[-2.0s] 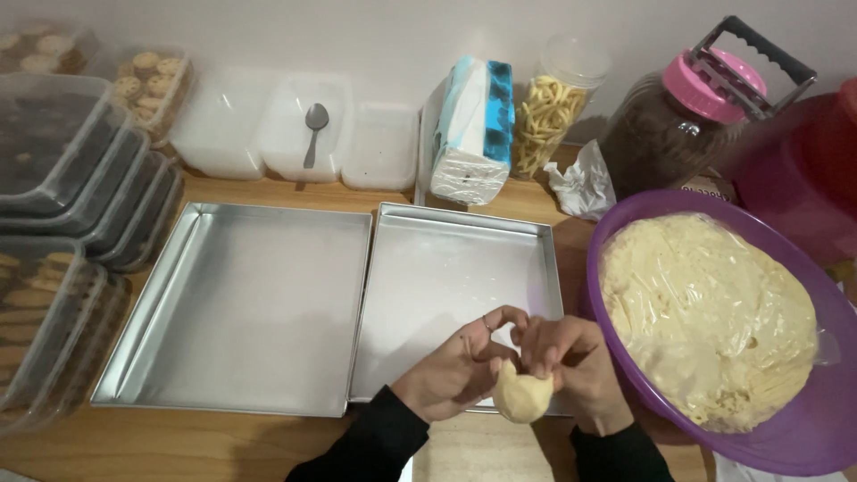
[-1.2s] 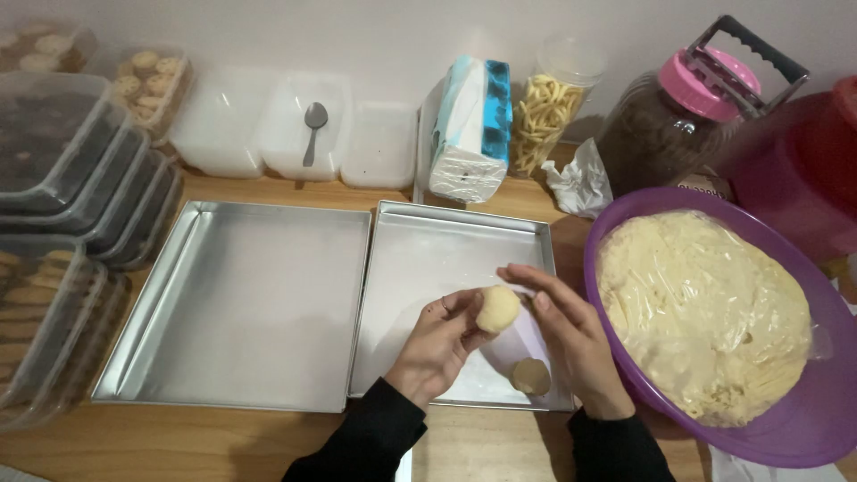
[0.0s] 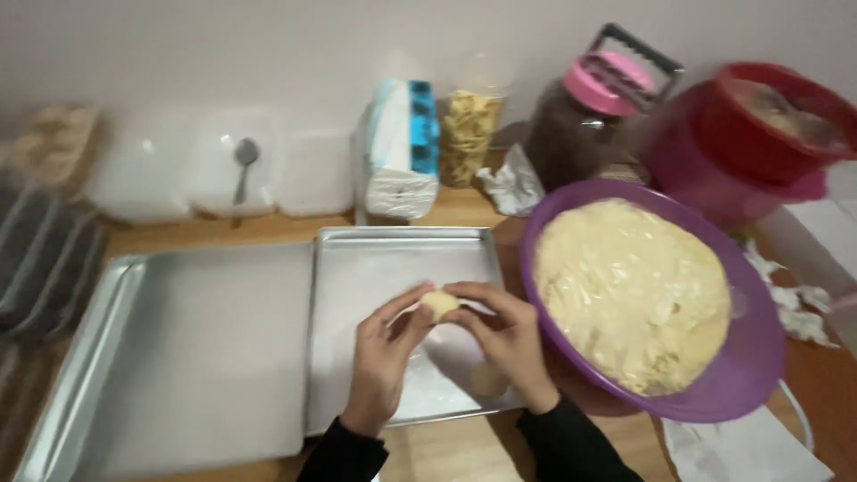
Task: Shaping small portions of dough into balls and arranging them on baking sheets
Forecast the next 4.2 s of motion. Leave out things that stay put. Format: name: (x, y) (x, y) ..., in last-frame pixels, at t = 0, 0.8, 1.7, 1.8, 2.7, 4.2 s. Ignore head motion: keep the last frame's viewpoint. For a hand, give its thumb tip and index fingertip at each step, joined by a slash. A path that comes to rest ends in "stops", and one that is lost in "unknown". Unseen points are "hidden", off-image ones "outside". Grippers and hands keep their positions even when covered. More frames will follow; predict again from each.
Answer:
smooth dough ball: (438, 305) (440, 301) (458, 393) (454, 393) (445, 350) (438, 336)
left hand: (429, 310)/(435, 290) (435, 322)/(427, 287) (456, 381)/(462, 314) (457, 377)/(471, 324) (432, 340)/(451, 327) (415, 324)/(426, 312)
right hand: (448, 314)/(447, 290) (450, 313)/(445, 282) (463, 366)/(474, 318) (449, 362)/(467, 298) (469, 317)/(458, 304) (457, 330)/(466, 307)

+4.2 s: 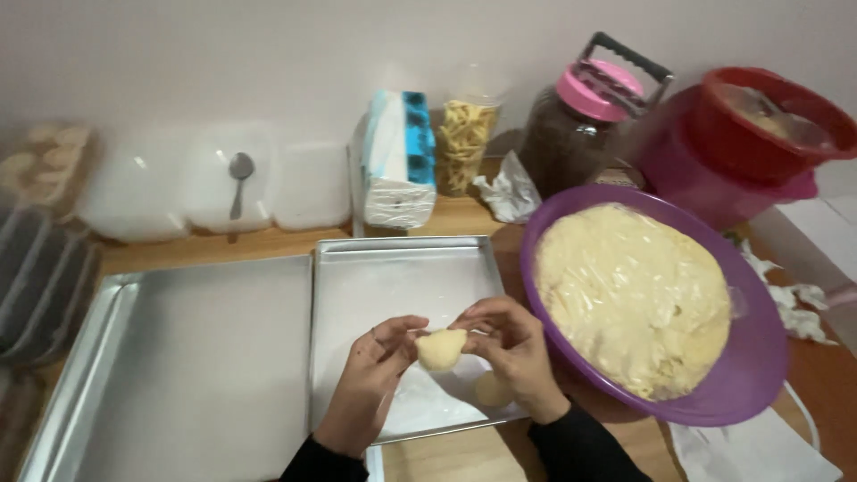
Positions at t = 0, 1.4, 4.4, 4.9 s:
right hand: (459, 343)/(467, 319) (423, 376)/(417, 323) (828, 254)/(836, 239) (813, 291)/(782, 270)

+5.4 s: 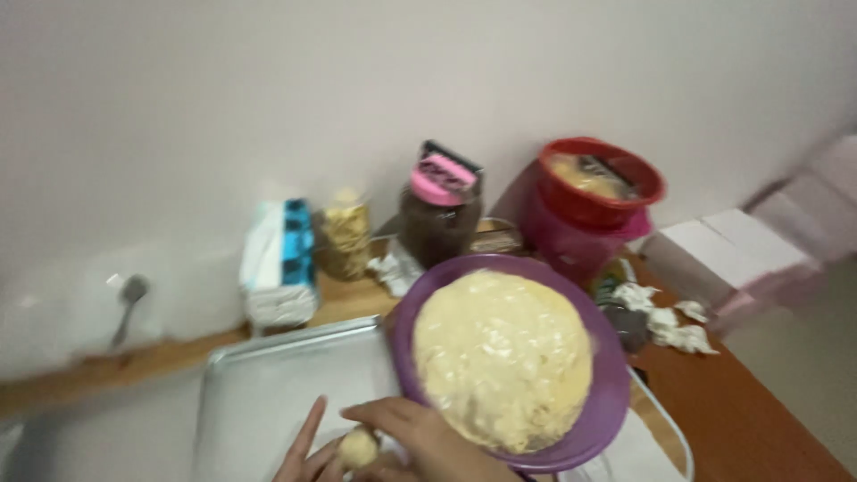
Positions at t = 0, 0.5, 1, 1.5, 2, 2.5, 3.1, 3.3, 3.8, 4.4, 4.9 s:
smooth dough ball: (358, 447) (350, 431) (324, 436) (315, 451) (301, 459) (334, 481) stops
left hand: (342, 465)/(324, 401) (304, 453)/(274, 408) (333, 466)/(310, 416) (318, 481)/(307, 432) (306, 480)/(298, 438) outside/(341, 456) outside/(347, 453) outside/(338, 468) outside/(342, 436) (306, 438)/(310, 435) outside/(520, 391)
right hand: (362, 470)/(344, 412) (352, 438)/(350, 411) (345, 436)/(340, 409) (339, 443)/(323, 432) (329, 461)/(328, 393) (353, 456)/(361, 391) outside/(350, 441) outside/(334, 452) (374, 472)/(344, 424) (375, 445)/(357, 414) (545, 386)/(511, 334)

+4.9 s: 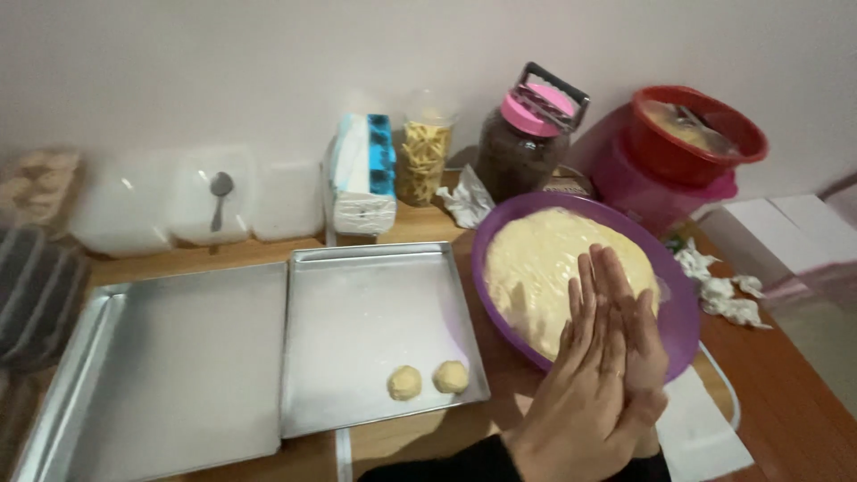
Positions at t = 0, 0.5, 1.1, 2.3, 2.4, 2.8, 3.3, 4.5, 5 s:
small lump of dough: hidden hidden hidden hidden hidden hidden hidden (650, 307) (672, 314)
left hand: (635, 377)/(618, 302) (642, 281)/(641, 274) (626, 288)/(621, 293) (565, 309)/(563, 309) (567, 306)/(562, 299) (573, 333)/(570, 327) (562, 299)/(564, 298) (633, 306)/(647, 311) (647, 335)/(651, 287)
right hand: (640, 301)/(598, 256) (638, 307)/(637, 317) (645, 287)/(635, 302) (634, 345)/(621, 330) (655, 333)/(645, 316) (643, 344)/(650, 322) (624, 338)/(632, 333) (623, 336)/(636, 302) (663, 331)/(663, 310)

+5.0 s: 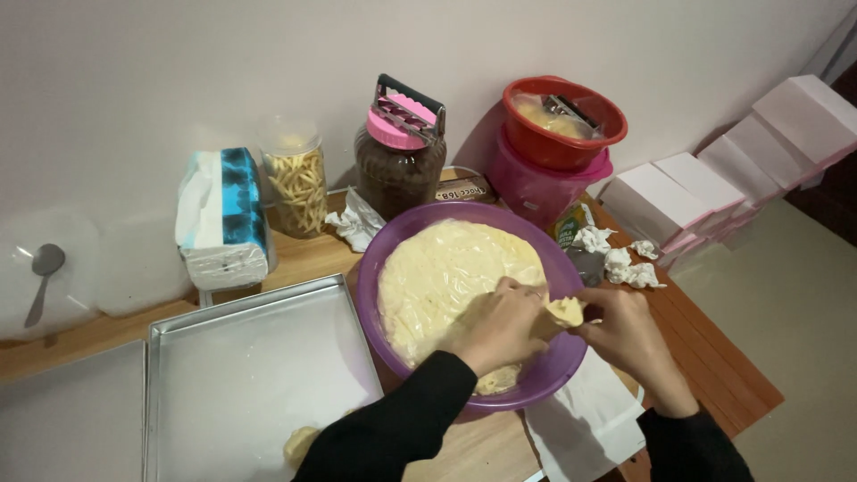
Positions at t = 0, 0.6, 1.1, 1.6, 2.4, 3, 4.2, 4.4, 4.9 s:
small lump of dough: (565, 312) (569, 309) (575, 305) (552, 317) (574, 300) (598, 282) (447, 303) (442, 322) (370, 363)
clear plastic wrap: (461, 288) (458, 288) (458, 288) (456, 284) (451, 287) (454, 292) (449, 313) stops
left hand: (537, 345)/(537, 292) (545, 334)/(547, 319) (536, 329)/(541, 317) (513, 307)/(516, 308) (523, 310)/(530, 289) (560, 331)/(556, 320) (441, 315)/(444, 256) (445, 341)/(438, 287) (354, 341)/(395, 312)
right hand: (560, 330)/(558, 309) (572, 319)/(563, 293) (568, 315)/(563, 293) (567, 341)/(558, 298) (531, 315)/(532, 294) (575, 295)/(577, 266) (507, 320)/(487, 255) (488, 375)/(494, 262) outside/(347, 405)

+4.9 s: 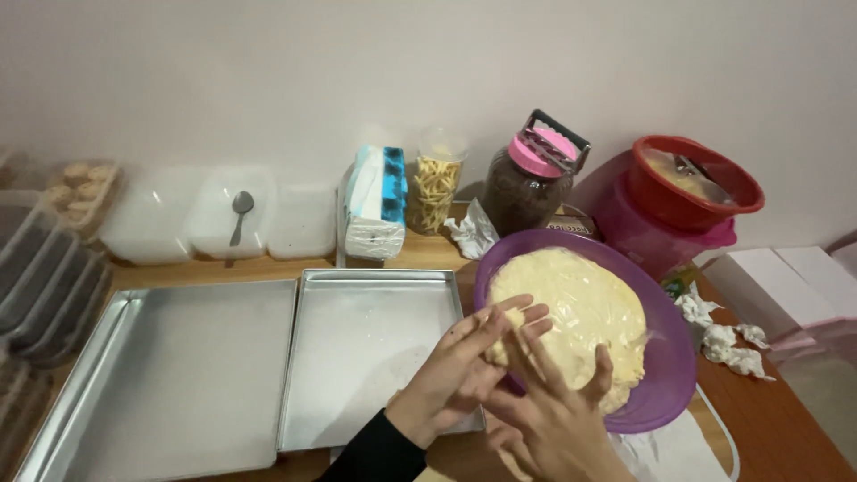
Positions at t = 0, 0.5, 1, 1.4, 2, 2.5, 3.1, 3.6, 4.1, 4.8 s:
small lump of dough: (505, 335) (449, 338) (437, 328) (438, 336) (411, 345) (363, 325) (384, 326) (379, 335) (374, 344) (386, 328)
left hand: (500, 311)/(528, 302) (419, 315)/(429, 275) (401, 342)/(421, 305) (415, 359)/(412, 313) (392, 352)/(397, 323) (363, 323)/(372, 294) (332, 319)/(387, 303) (339, 330)/(378, 296) (375, 359)/(349, 297) (384, 337)/(380, 317)
right hand: (484, 432)/(475, 365) (461, 411)/(456, 343) (451, 369)/(479, 283) (433, 352)/(448, 314) (426, 337)/(423, 332) (385, 390)/(384, 328) (362, 405)/(370, 334) (374, 383)/(367, 331) (386, 349)/(382, 336) (400, 332)/(385, 312)

